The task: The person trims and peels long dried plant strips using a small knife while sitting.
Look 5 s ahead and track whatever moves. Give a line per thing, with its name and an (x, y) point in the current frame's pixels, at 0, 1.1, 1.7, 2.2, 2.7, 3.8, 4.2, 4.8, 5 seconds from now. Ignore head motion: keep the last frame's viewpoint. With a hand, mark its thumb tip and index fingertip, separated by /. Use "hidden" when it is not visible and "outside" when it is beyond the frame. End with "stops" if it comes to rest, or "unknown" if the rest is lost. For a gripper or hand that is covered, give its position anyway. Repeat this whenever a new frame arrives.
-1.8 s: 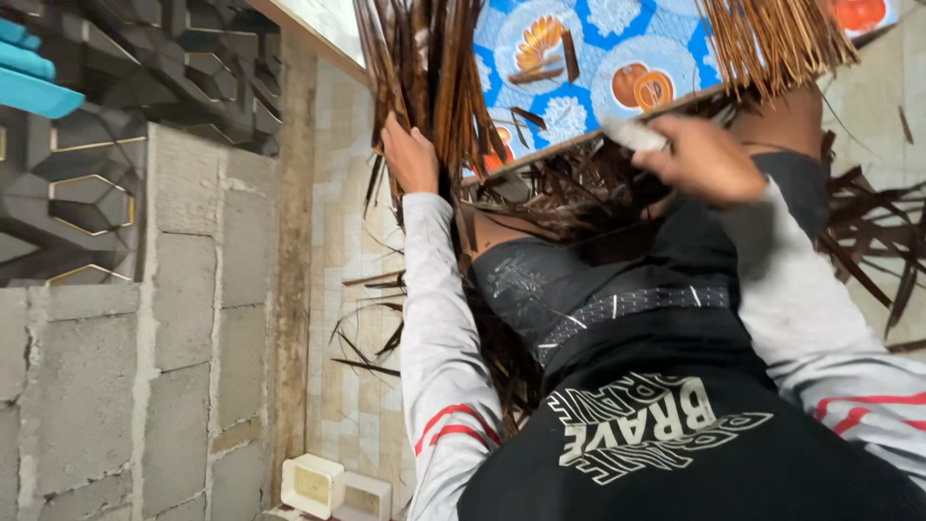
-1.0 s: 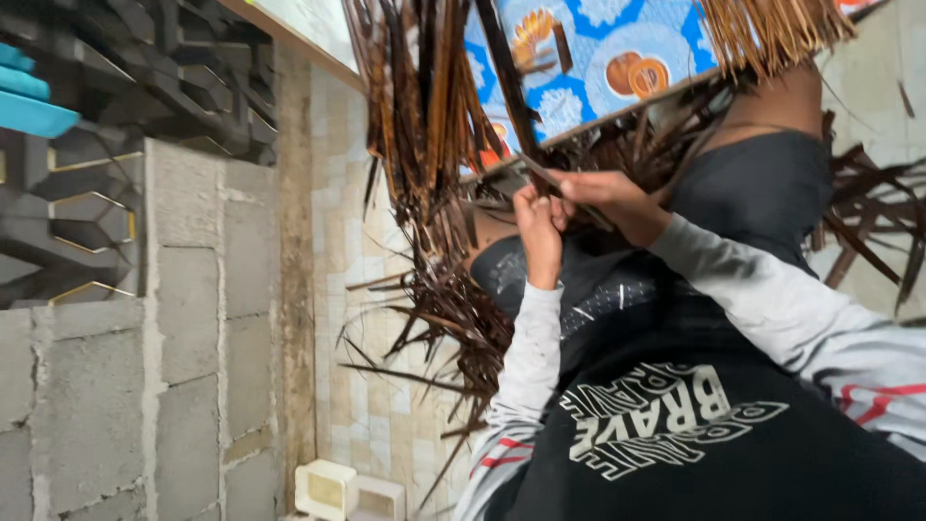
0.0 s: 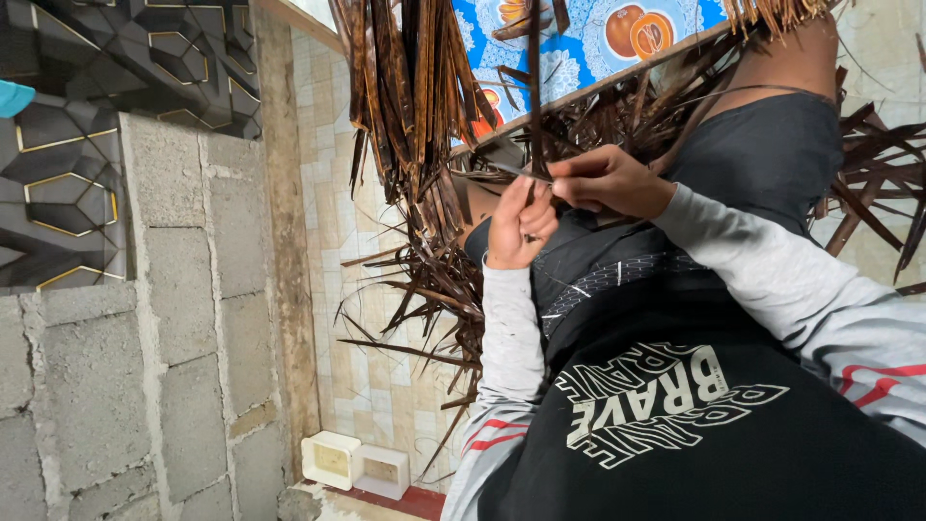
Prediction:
small knife: (532, 177) (525, 185) (530, 171) (539, 145) (552, 130) (587, 97) (540, 178) (551, 148) (571, 90)
long dried palm strip: (535, 95) (572, 93) (568, 109) (576, 116) (571, 132) (583, 137) (552, 114) (563, 123) (581, 116)
left hand: (529, 176)/(536, 191) (524, 202)/(536, 206) (538, 216)/(541, 191) (538, 206)/(533, 175) (535, 219)/(521, 187) (544, 237)/(551, 227) (544, 200)/(542, 179) (546, 223)/(548, 206) (536, 237)/(544, 214)
right hand: (558, 188)/(543, 165) (547, 205)/(530, 169) (554, 206)/(562, 209) (566, 183)/(550, 143) (570, 167)/(558, 150) (604, 127)/(611, 81) (551, 198)/(538, 158) (569, 172)/(560, 146) (587, 132)/(602, 148)

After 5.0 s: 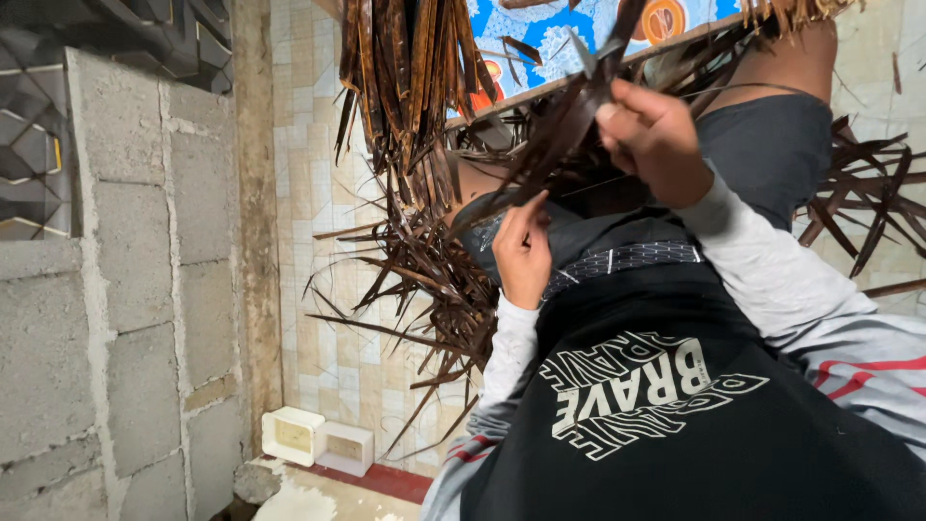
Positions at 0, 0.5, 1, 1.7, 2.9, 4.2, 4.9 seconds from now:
small knife: (587, 64) (559, 118) (566, 115) (522, 169) (553, 117) (598, 81) (535, 170)
long dried palm strip: (593, 93) (583, 96) (575, 104) (545, 101) (554, 119) (591, 128) (547, 128)
left hand: (534, 216)/(546, 194) (543, 203)/(549, 187) (551, 206)/(558, 192) (532, 195)/(533, 183) (526, 207)/(525, 195) (576, 228)/(582, 199) (547, 189)/(545, 170)
right hand: (600, 109)/(613, 128) (568, 142)/(567, 122) (576, 136)/(585, 161) (547, 189)/(526, 160) (580, 148)/(549, 123) (613, 118)/(582, 80) (558, 193)/(537, 153)

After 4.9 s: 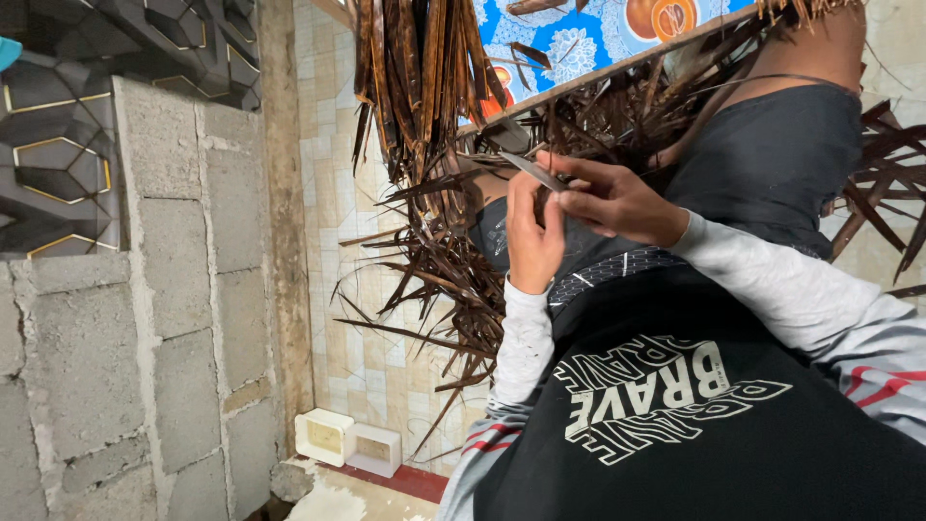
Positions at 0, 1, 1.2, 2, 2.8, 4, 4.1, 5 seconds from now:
small knife: (541, 175) (535, 188) (557, 138) (575, 124) (569, 128) (599, 103) (624, 75) (624, 109)
long dried palm strip: (551, 133) (554, 132) (580, 114) (597, 105) (600, 90) (610, 100) (605, 126) (580, 161)
left hand: (554, 194)/(550, 175) (539, 202)/(542, 187) (551, 205)/(558, 185) (543, 208)/(551, 190) (546, 214)/(554, 195) (562, 203)/(568, 185) (557, 217)/(562, 201) (532, 231)/(540, 221)
right hand: (564, 197)/(543, 158) (550, 209)/(530, 161) (573, 167)/(561, 145) (590, 154)/(582, 124) (586, 159)/(581, 130) (601, 135)/(595, 108) (624, 110)/(606, 85) (609, 143)/(627, 183)

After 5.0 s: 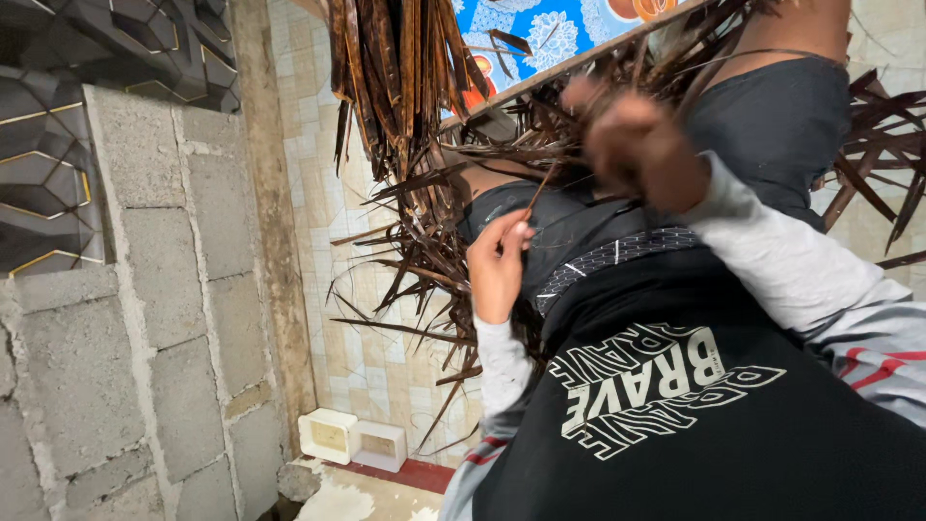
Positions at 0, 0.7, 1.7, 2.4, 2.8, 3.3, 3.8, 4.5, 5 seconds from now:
small knife: (605, 95) (532, 188) (589, 123) (615, 91) (565, 146) (568, 139) (559, 122) (650, 67) (525, 177)
long dried palm strip: (564, 151) (535, 120) (569, 143) (585, 123) (574, 114) (571, 118) (571, 118) (589, 137) (542, 129)
left hand: (520, 224)/(527, 213) (530, 210)/(536, 196) (534, 238)/(545, 230) (548, 207)/(558, 192) (543, 202)/(552, 182) (544, 213)/(555, 195) (551, 196)/(549, 167) (541, 215)/(550, 201) (529, 195)/(535, 186)
right hand: (592, 132)/(611, 172) (549, 209)/(527, 196) (578, 144)/(550, 127) (597, 110)/(579, 109) (555, 171)/(553, 160) (565, 166)/(549, 151) (570, 149)/(558, 138) (625, 94)/(646, 128) (545, 198)/(530, 181)

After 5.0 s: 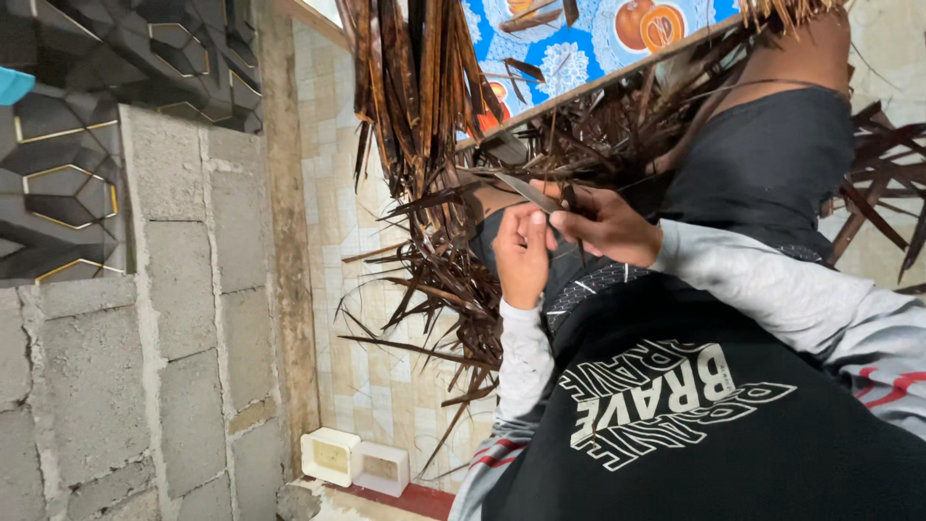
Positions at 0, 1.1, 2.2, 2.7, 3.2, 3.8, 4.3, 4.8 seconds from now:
small knife: (535, 195) (545, 169) (546, 180) (536, 178) (537, 191) (532, 202) (537, 196) (539, 160)
long dried palm strip: (553, 151) (573, 150) (522, 196) (567, 153) (562, 156) (555, 188) (548, 163) (555, 164)
left hand: (539, 213)/(545, 204) (524, 212)/(529, 203) (491, 216)/(482, 213) (509, 206)/(518, 197) (546, 209)/(553, 211) (550, 218)/(553, 209) (539, 216)/(556, 223) (541, 217)/(556, 224)
right hand: (554, 216)/(540, 199) (566, 179)/(558, 219) (565, 195)/(545, 192) (562, 197)/(569, 216) (555, 206)/(561, 215) (547, 216)/(555, 217) (558, 218)/(554, 213) (566, 188)/(559, 182)

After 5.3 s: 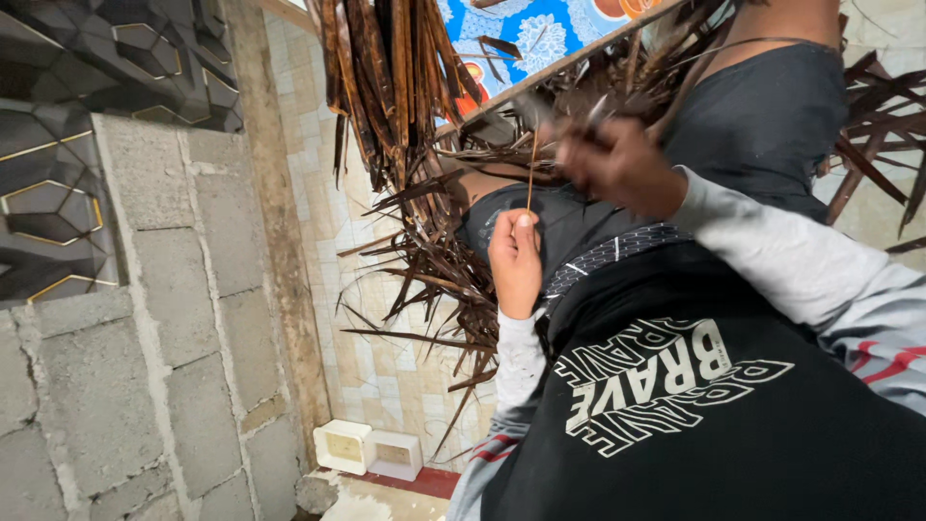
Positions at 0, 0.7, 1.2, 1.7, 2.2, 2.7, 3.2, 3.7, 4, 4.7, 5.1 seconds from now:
small knife: (550, 122) (521, 167) (511, 163) (541, 143) (707, 11) outside (562, 108) (535, 138) (539, 159) (536, 132) (587, 77)
long dried palm strip: (532, 162) (542, 158) (535, 158) (496, 178) hidden hidden hidden hidden hidden hidden hidden
long dried palm strip: hidden hidden hidden hidden hidden hidden (400, 49) (573, 56) (572, 62) (563, 65) (592, 55)
left hand: (523, 217)/(535, 220) (524, 216)/(534, 215) (517, 214)/(527, 215) (487, 205)/(488, 204) (399, 118)/(371, 99) (399, 95)/(371, 79) (433, 125)/(420, 111) (534, 145)/(543, 134) (533, 158)/(538, 184) (532, 168)/(550, 174) (545, 183)/(559, 175)
right hand: (550, 141)/(549, 152) (532, 178)/(553, 197) (537, 181)/(540, 191) (556, 163)/(572, 156) (680, 18)/(683, 24) outside (584, 122)/(580, 57) (565, 151)/(547, 137) (565, 163)/(546, 153) (558, 161)/(550, 158) (600, 101)/(590, 61)

